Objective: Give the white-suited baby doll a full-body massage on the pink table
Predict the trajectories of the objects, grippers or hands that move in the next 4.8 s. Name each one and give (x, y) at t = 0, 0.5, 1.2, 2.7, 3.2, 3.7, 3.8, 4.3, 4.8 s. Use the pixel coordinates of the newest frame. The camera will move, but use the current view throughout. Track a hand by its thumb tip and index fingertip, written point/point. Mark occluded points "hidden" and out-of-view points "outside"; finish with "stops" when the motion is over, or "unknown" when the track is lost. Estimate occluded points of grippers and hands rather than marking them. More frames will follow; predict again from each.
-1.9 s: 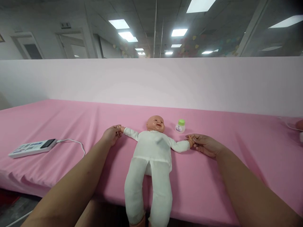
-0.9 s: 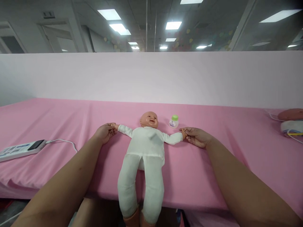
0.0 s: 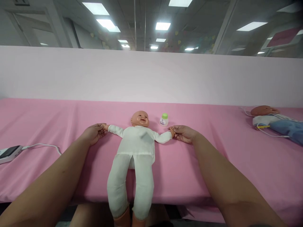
baby doll in white suit: (134, 150) (136, 150) (137, 150) (139, 148) (141, 146) (140, 147) (138, 148) stops
right hand: (173, 131)/(169, 129) (172, 131)/(170, 129) (174, 129)/(172, 128) (170, 128)/(171, 128) (173, 128)/(172, 127) (172, 129)/(174, 130) (172, 128)/(175, 131) (173, 133)/(173, 132) (173, 130)/(175, 134)

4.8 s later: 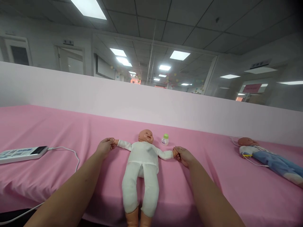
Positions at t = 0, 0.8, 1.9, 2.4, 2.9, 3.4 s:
left hand: (116, 140)/(114, 140) (115, 140)/(113, 141) (115, 142)/(112, 138) (114, 146)/(112, 141) (119, 141)/(118, 138) (134, 152)/(142, 145)
right hand: (174, 148)/(176, 152) (173, 147)/(175, 152) (174, 147)/(173, 148) (169, 149)/(169, 150) (168, 146)/(168, 144) (155, 154)/(150, 146)

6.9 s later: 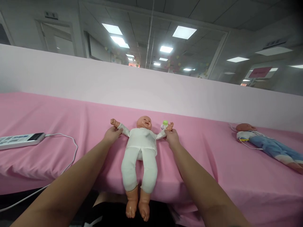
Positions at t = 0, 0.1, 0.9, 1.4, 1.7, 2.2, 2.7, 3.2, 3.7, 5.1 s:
left hand: (123, 129)/(121, 130) (123, 130)/(121, 131) (132, 136)/(137, 132) (130, 130)/(130, 128) (124, 125)/(125, 127) (133, 134)/(136, 128) (134, 135)/(137, 129) (125, 130)/(122, 130) (125, 129)/(122, 129) (127, 127)/(125, 127)
right hand: (165, 129)/(166, 128) (166, 130)/(167, 129) (153, 140)/(147, 136) (163, 128)/(165, 127) (166, 129)/(168, 130) (156, 132)/(157, 126) (153, 136)/(151, 131) (159, 130)/(160, 127) unknown

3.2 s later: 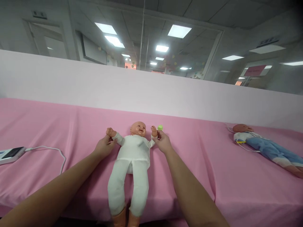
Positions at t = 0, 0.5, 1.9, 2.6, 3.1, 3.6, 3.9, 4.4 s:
left hand: (117, 139)/(114, 138) (116, 138)/(114, 137) (119, 135)/(118, 135) (125, 146)/(130, 141) (123, 139)/(123, 136) (113, 132)/(115, 133) (126, 142)/(128, 136) (121, 138)/(122, 136)

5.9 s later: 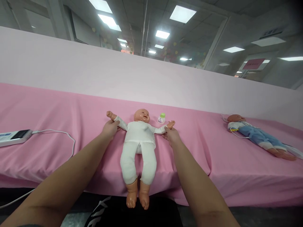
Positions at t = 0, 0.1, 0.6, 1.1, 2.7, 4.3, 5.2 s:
left hand: (120, 122)/(119, 121) (117, 123)/(116, 121) (131, 129)/(132, 123) (117, 122)/(114, 119) (105, 183)/(94, 165) (111, 170)/(104, 157) (113, 169)/(105, 155)
right hand: (164, 127)/(165, 126) (166, 128)/(167, 127) (152, 134)/(150, 128) (162, 126)/(164, 124) (165, 127)/(164, 125) (160, 126)/(163, 124) (164, 124)/(165, 124)

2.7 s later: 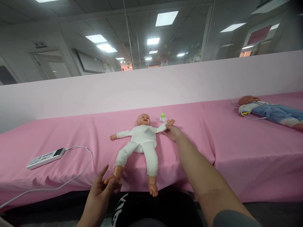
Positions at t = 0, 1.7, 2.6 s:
left hand: (115, 176)/(108, 166) (119, 166)/(114, 159) (120, 165)/(115, 157)

